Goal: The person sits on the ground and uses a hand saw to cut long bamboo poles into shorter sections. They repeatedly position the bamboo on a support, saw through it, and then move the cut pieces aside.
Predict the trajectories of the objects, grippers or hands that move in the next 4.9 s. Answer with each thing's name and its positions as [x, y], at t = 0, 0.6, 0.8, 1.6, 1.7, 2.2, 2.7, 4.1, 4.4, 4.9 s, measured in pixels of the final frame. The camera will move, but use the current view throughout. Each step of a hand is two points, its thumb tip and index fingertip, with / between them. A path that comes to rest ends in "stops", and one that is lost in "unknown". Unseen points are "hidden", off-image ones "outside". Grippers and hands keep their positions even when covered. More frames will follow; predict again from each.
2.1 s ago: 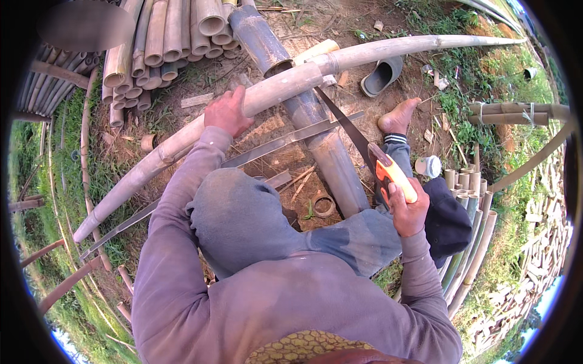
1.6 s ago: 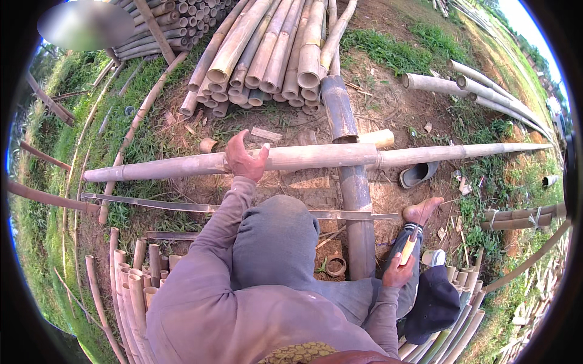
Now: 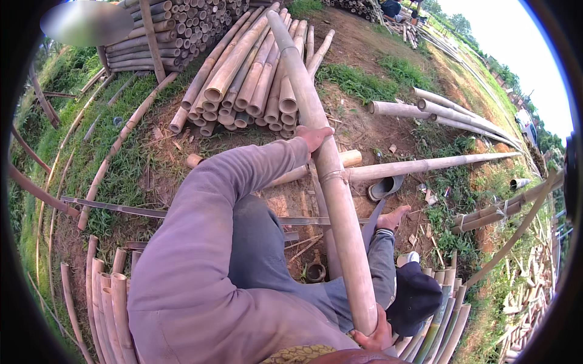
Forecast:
long bamboo pole: [424, 165] [424, 165] [424, 165] [424, 165] [424, 165] [426, 161] [437, 160] [204, 162] [198, 166] [196, 167]
cut bamboo section: [328, 164] [273, 83] [275, 71] stops
long thin bamboo measuring strip: [164, 215] [164, 215] [164, 215] [164, 215] [164, 215] [164, 215] [164, 215] [164, 215] [164, 215] [173, 203]
left hand: [329, 130]/[314, 134] [253, 55]/[243, 51] [230, 76]/[223, 72] [314, 169]/[317, 159] [316, 170]/[319, 160] [342, 186]/[347, 163] [361, 176]/[363, 174] [142, 168]/[143, 172] [142, 167]/[144, 180] [148, 194]/[151, 197]
right hand: [354, 333]/[378, 303] [265, 115]/[278, 109] [283, 155]/[288, 139] [381, 257]/[394, 248] [389, 256]/[403, 250] [383, 254]/[395, 250] [384, 252]/[396, 249] [325, 208]/[327, 196] [321, 227]/[319, 215] [330, 213]/[327, 202]

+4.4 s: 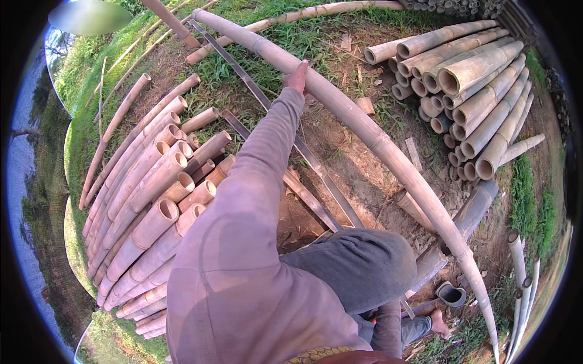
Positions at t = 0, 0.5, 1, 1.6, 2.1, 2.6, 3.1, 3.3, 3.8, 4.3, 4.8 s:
hand saw with orange handle: [393, 311] [393, 311] [393, 311] [393, 311] [393, 311] [408, 307] [404, 307] [402, 325] [413, 304] [410, 304] [408, 307]
long bamboo pole: [378, 141] [388, 165] [388, 165] [388, 165] [465, 255] [461, 256] stops
long thin bamboo measuring strip: [308, 157] [316, 138] [334, 137] [391, 176] [415, 180] [424, 191] [424, 185] [423, 186] [426, 188] [430, 192] [432, 196]
left hand: [306, 61]/[297, 73] [292, 97]/[292, 101] [292, 84]/[295, 85] [304, 83]/[282, 78] [415, 208]/[447, 197] [414, 199]/[433, 190] [406, 190]/[426, 180] [405, 188]/[425, 178] [407, 192]/[426, 180] stops
right hand: [389, 279]/[399, 270] [407, 283]/[416, 277] [420, 276]/[432, 266] [440, 255]/[451, 247] [444, 232]/[453, 224] [398, 299]/[401, 306] [381, 303]/[379, 307] [391, 333]/[389, 329] [383, 334]/[381, 337] [379, 339]/[376, 342] [380, 341]/[376, 344]

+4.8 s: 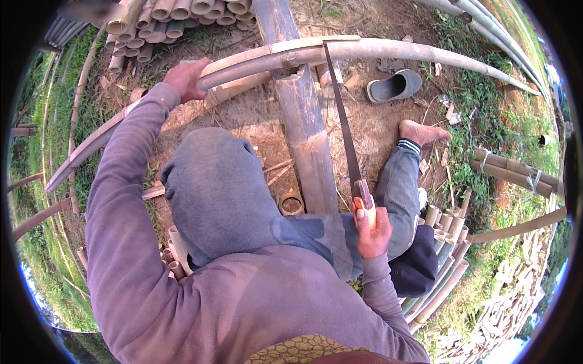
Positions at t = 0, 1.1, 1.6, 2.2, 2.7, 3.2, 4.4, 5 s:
hand saw with orange handle: [351, 150] [393, 171] [375, 120] [354, 109] [349, 88] [351, 106] [332, 52] [333, 54]
long thin bamboo measuring strip: [208, 70] [206, 74] [126, 186] stops
left hand: [202, 93]/[209, 64] [207, 92]/[205, 65] [268, 77]/[267, 61] [319, 47]/[299, 43] [319, 49]/[298, 42] [320, 50]/[298, 44] [262, 74]/[252, 55] [259, 73]/[252, 55]
right hand: [361, 211]/[365, 215] [394, 238]/[396, 240] [369, 177]/[381, 165] [359, 168]/[368, 159] [354, 140]/[361, 138] [362, 161]/[367, 159] [359, 96]/[365, 81] [362, 89]/[365, 74]

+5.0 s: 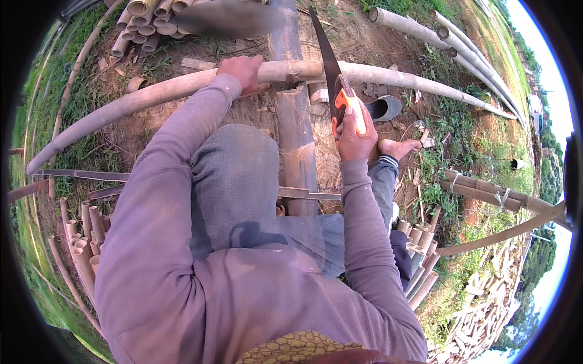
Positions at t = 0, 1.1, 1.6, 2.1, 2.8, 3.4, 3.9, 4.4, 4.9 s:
hand saw with orange handle: [334, 77] [334, 82] [334, 80] [335, 105] [332, 71] [331, 68] [330, 69] [330, 90] [336, 132]
right hand: [351, 108]/[354, 96] [353, 117]/[356, 106] [352, 112]/[354, 101] [351, 147]/[353, 134] [345, 96]/[348, 88] [341, 85]/[346, 77] [345, 97]/[349, 88] [344, 127]/[347, 117] [348, 170]/[353, 156]

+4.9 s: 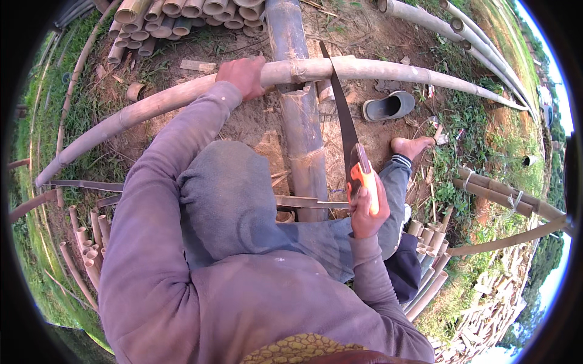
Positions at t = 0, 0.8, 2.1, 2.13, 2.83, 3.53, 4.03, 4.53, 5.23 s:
hand saw with orange handle: [350, 136] [338, 65] [350, 156] [351, 166] [365, 125] [352, 121] stops
long bamboo pole: [305, 69] [312, 67] [301, 70] [301, 71] [444, 67] stops
cut bamboo section: hidden hidden hidden hidden [172, 99] [167, 108] [285, 25] [310, 18] outside
left hand: [267, 87]/[254, 67] [271, 86]/[258, 67] [268, 89]/[252, 71] [268, 90]/[252, 71] [237, 76]/[221, 48] [131, 113]/[140, 103] [288, 41]/[292, 43] outside [172, 134]/[170, 132]
right hand: [362, 178]/[367, 163] [350, 86]/[354, 78] [361, 197]/[367, 179] [362, 201]/[368, 183] [341, 171]/[358, 155] [344, 126]/[359, 94] [387, 251]/[413, 234] [305, 214]/[320, 187] [206, 50]/[216, 22]

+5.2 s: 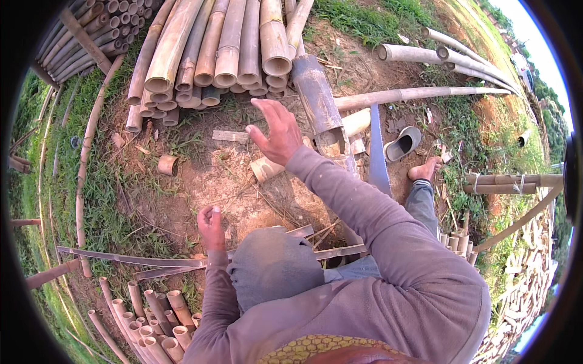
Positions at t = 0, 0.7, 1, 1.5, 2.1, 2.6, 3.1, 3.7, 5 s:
hand saw with orange handle: [379, 168] [360, 171] [381, 174] [385, 173] [387, 182] stops
long bamboo pole: [424, 92] [408, 89] [406, 88] [425, 81] [260, 142] [203, 167] [206, 166] [206, 166] [314, 140]
long thin bamboo measuring strip: [196, 263] [196, 263] [196, 263] [196, 263] [196, 263] [196, 263] [182, 271] [171, 233] [263, 155]
left hand: [217, 207]/[212, 205] [319, 105]/[322, 87] [321, 109]/[321, 94] [329, 92]/[339, 70] [88, 247]/[68, 250] [110, 192]/[115, 189] [158, 233]/[146, 255] [128, 219]/[132, 206] [273, 165]/[275, 130]
right hand: [255, 128]/[260, 99] [371, 199]/[371, 202] [381, 202]/[382, 205] [382, 197]/[391, 197] [414, 111]/[392, 106] [318, 192]/[318, 177] [308, 240]/[301, 229] [325, 209]/[320, 191] [299, 146]/[298, 130]

